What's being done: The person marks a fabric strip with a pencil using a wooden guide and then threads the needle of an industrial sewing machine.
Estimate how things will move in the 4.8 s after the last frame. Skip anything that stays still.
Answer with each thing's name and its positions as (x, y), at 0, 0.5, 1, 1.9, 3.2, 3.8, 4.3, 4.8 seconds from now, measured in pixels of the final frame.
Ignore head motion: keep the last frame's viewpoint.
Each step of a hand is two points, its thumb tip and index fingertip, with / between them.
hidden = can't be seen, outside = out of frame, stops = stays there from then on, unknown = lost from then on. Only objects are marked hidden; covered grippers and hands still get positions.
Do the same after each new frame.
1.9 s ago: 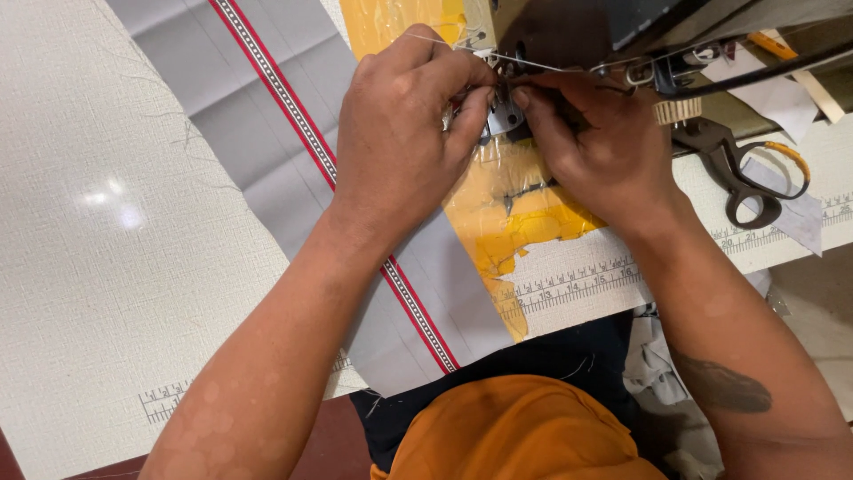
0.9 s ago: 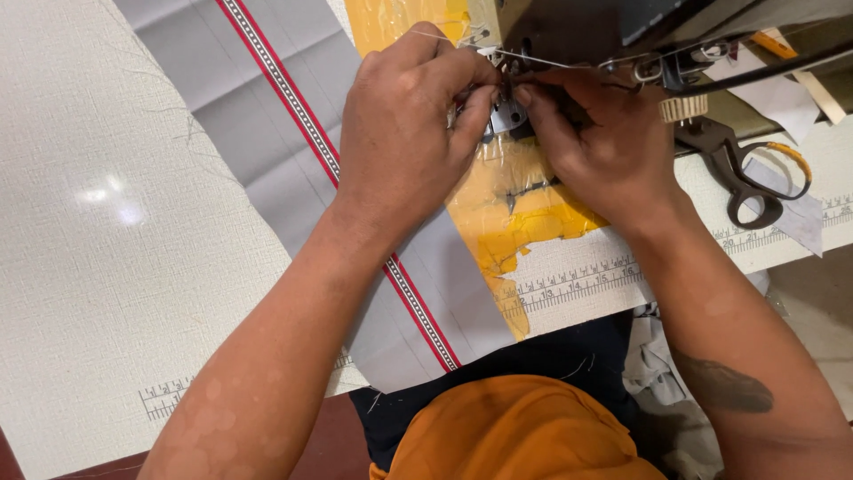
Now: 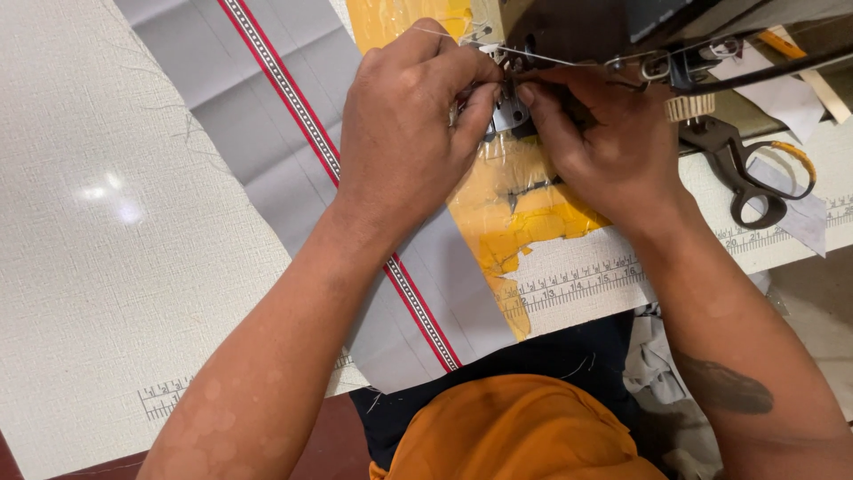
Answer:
gray fabric strip with red trim: (323, 148) (323, 148) (323, 148) (314, 217) (420, 322) (477, 280) (491, 255) (447, 244)
white sewing thread: (512, 51) (510, 51) (518, 27) hidden hidden hidden hidden hidden
left hand: (488, 81)/(492, 82) (489, 81)/(493, 81) (511, 96)/(494, 96) (386, 262)/(362, 225) (264, 191)/(294, 155) (446, 135)/(448, 134) (470, 130)/(465, 105) (436, 122)/(424, 104)
right hand: (532, 87)/(529, 73) (526, 83)/(524, 71) (527, 112)/(524, 89) (543, 426)/(545, 396) (525, 380)/(547, 334) (561, 358)/(555, 350) outside outside

